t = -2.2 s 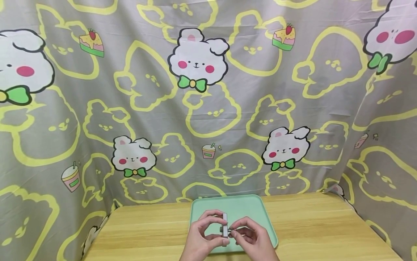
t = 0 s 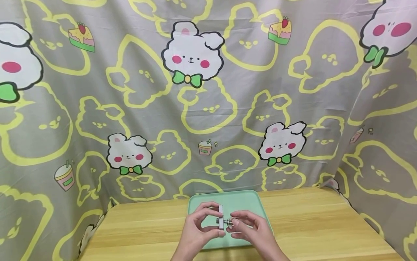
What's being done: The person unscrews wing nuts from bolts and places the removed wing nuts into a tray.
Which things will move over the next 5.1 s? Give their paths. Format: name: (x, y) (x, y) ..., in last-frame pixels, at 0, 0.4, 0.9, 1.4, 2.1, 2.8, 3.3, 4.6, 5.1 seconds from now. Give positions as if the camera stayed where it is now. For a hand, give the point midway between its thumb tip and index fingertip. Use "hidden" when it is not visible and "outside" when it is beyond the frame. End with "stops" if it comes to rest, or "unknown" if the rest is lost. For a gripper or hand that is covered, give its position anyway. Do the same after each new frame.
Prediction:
right hand: (232, 220) (232, 222) (231, 224) (229, 230) (229, 235) (232, 220) (231, 224) (229, 234) (229, 225)

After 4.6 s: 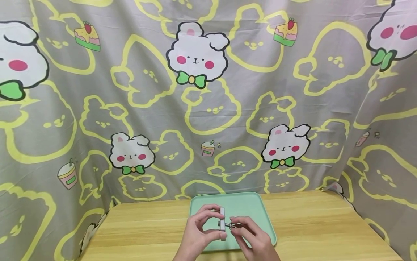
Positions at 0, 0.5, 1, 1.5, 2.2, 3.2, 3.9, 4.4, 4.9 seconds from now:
right hand: (232, 237) (231, 228) (233, 224) (232, 228) (232, 230) (232, 227) (233, 226) (234, 228) (231, 235)

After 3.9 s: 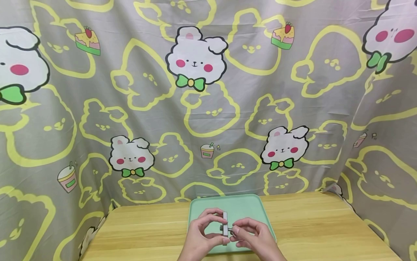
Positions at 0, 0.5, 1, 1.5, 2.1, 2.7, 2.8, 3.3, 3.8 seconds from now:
right hand: (233, 228) (234, 229) (231, 237) (230, 238) (234, 223) (234, 228) (234, 228) (233, 230) (231, 237)

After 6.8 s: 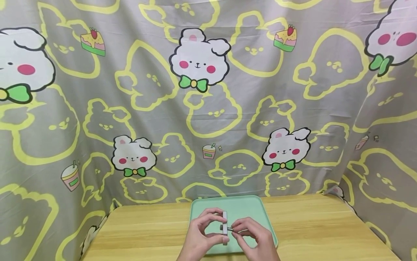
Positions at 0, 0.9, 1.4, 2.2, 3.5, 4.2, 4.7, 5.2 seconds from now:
right hand: (232, 236) (234, 231) (235, 226) (234, 230) (233, 239) (236, 224) (235, 229) (235, 230)

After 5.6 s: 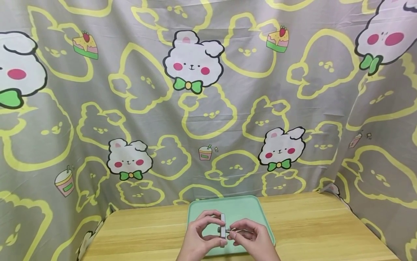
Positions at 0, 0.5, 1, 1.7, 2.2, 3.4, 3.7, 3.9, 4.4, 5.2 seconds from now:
right hand: (231, 232) (229, 237) (229, 238) (234, 224) (231, 231) (231, 237) (230, 240) (231, 241) (233, 226) (233, 229)

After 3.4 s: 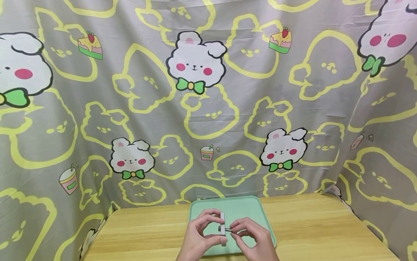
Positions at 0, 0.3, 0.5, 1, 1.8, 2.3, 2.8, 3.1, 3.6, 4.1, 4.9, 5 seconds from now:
right hand: (232, 237) (231, 239) (232, 241) (234, 226) (235, 229) (233, 231) (231, 234) (231, 239) (231, 240) (236, 223) (234, 231) (234, 231)

